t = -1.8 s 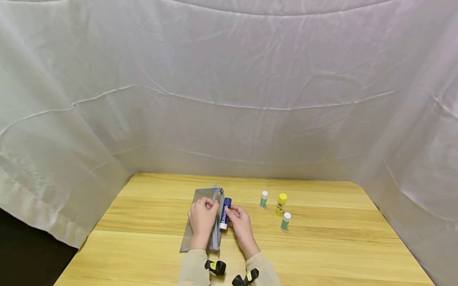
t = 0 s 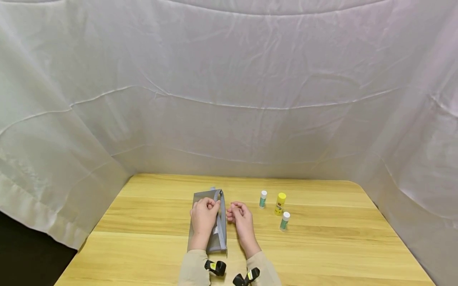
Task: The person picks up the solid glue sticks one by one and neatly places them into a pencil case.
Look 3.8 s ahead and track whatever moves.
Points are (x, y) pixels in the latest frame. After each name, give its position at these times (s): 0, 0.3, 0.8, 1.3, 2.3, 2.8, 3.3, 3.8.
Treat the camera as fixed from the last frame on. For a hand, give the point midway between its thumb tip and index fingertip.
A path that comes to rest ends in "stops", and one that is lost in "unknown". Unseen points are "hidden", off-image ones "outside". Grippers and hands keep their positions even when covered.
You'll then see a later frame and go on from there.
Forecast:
right hand: (233, 204) (234, 204) (236, 203) (242, 201) (257, 196) (259, 195) stops

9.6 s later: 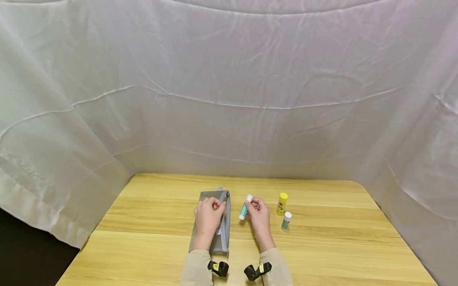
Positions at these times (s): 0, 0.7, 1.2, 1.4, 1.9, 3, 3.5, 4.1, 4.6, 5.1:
green and white glue stick: (245, 207) (240, 209) (238, 212) (236, 213) (234, 214) (231, 216) (229, 217) hidden hidden hidden
right hand: (249, 201) (243, 203) (239, 205) (239, 206) (236, 207) (232, 209) (231, 209) (231, 207) (232, 207) (235, 206)

